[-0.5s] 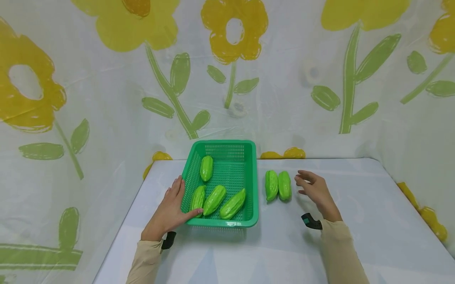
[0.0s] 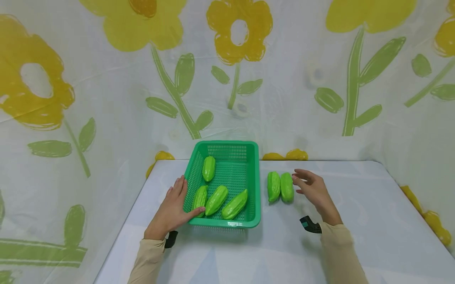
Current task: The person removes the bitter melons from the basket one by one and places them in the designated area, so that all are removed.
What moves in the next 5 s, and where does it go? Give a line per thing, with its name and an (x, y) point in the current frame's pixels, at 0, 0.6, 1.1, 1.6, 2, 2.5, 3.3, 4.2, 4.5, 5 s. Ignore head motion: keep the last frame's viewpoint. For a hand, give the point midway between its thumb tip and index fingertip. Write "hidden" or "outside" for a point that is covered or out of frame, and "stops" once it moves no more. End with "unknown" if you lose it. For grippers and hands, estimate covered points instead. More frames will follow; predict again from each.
green bitter melon: (216, 200) (216, 200) (216, 200) (216, 200) (216, 200) (216, 200) (216, 200) (215, 197) (215, 195) (215, 190)
right hand: (293, 173) (267, 163) (240, 159) (225, 168) (220, 180) (220, 185) (220, 189) (218, 186) (218, 184) (218, 178)

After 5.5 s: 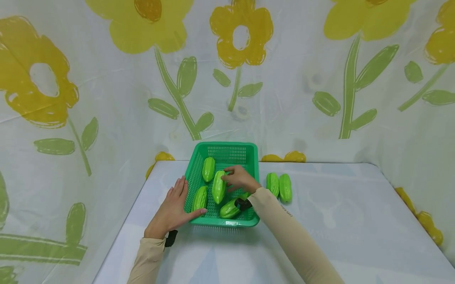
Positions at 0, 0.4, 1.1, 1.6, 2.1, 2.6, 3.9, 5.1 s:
green bitter melon: (219, 187) (221, 185) (227, 181) (235, 177) (246, 174) (259, 172) (290, 173) (300, 183)
right hand: (220, 174) (222, 172) (229, 168) (239, 165) (251, 163) (264, 161) (296, 162) (305, 174)

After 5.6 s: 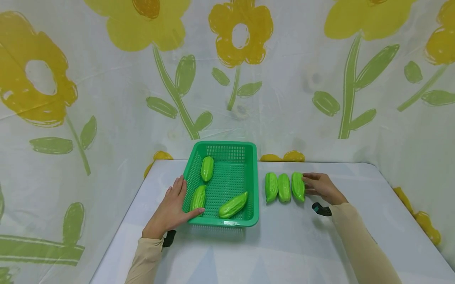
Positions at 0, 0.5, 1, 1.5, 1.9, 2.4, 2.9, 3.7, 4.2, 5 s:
right hand: (302, 178) (301, 179) (301, 179) (300, 179) (301, 180) (304, 176) (304, 168) (282, 153) (260, 151) (227, 161)

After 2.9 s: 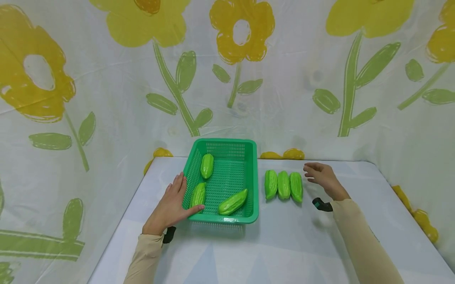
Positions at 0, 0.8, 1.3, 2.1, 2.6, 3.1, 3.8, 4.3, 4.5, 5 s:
right hand: (304, 166) (282, 150) (260, 149) (227, 158) (214, 169) (207, 176) (202, 183) (199, 188) stops

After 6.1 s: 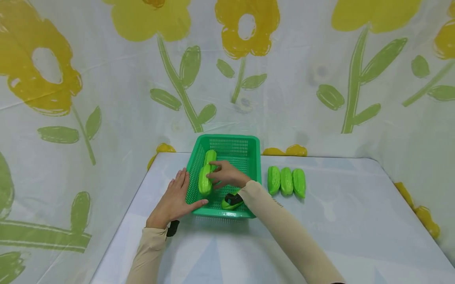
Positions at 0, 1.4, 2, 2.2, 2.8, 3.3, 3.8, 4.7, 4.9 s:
green bitter melon: (205, 180) (241, 165) (260, 162) (265, 161) (281, 161) (292, 159) (302, 160) (313, 167) (314, 170)
right hand: (205, 170) (245, 155) (264, 153) (270, 152) (285, 152) (297, 151) (308, 152) (319, 161) (320, 163)

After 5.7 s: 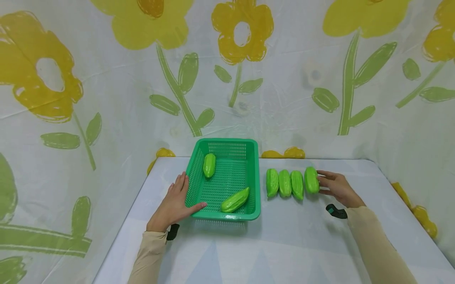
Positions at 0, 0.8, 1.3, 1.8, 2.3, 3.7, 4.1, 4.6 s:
right hand: (316, 174) (315, 179) (315, 179) (317, 179) (322, 175) (280, 149) (259, 148) (237, 151)

